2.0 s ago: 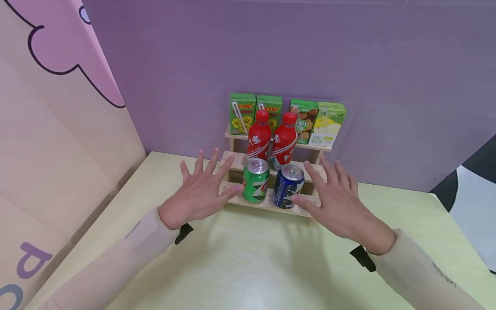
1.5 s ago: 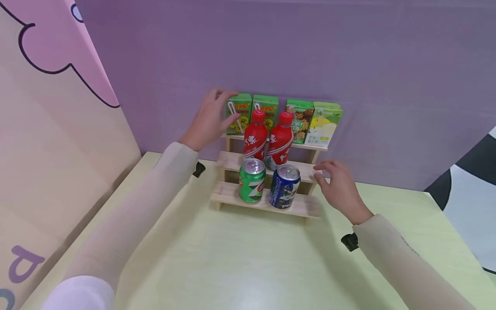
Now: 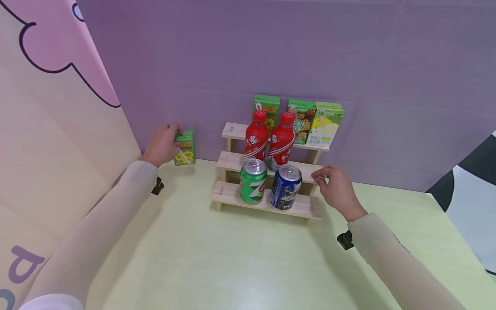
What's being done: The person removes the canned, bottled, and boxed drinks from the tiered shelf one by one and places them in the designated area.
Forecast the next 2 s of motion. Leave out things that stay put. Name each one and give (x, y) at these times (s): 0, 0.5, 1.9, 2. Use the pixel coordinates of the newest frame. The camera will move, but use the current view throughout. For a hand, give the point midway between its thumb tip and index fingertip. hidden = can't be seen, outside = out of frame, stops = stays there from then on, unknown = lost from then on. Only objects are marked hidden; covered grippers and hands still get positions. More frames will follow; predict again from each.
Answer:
small green drink carton with straw: (184, 148) (183, 158) (189, 169) (189, 169)
left hand: (193, 139) (191, 150) (257, 110) (264, 108)

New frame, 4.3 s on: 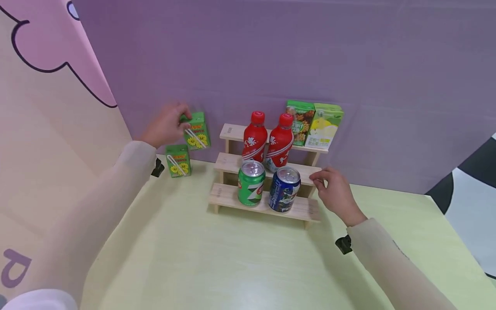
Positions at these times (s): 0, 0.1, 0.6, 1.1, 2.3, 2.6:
small green drink carton with straw: (196, 131) (199, 135) (201, 155) (201, 161) (209, 166) (209, 166)
left hand: (202, 126) (205, 130) (209, 148) (209, 155) (254, 115) (289, 112)

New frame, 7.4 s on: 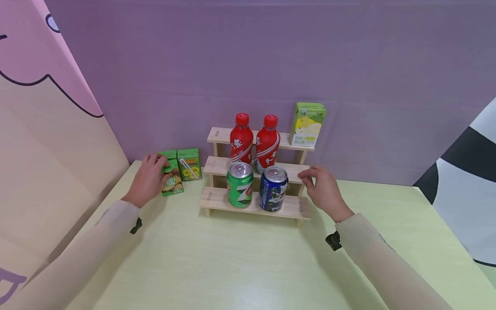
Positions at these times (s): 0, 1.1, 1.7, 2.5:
left hand: (182, 171) (206, 156) (253, 129) (304, 116)

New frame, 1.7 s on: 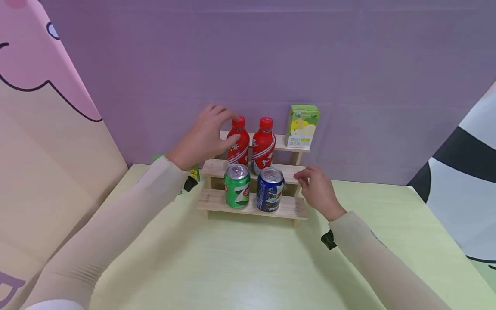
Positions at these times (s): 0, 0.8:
left hand: (249, 131) (298, 118)

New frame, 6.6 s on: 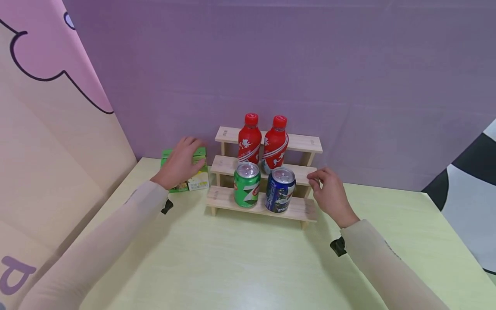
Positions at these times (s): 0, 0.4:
left hand: (219, 153) (248, 138)

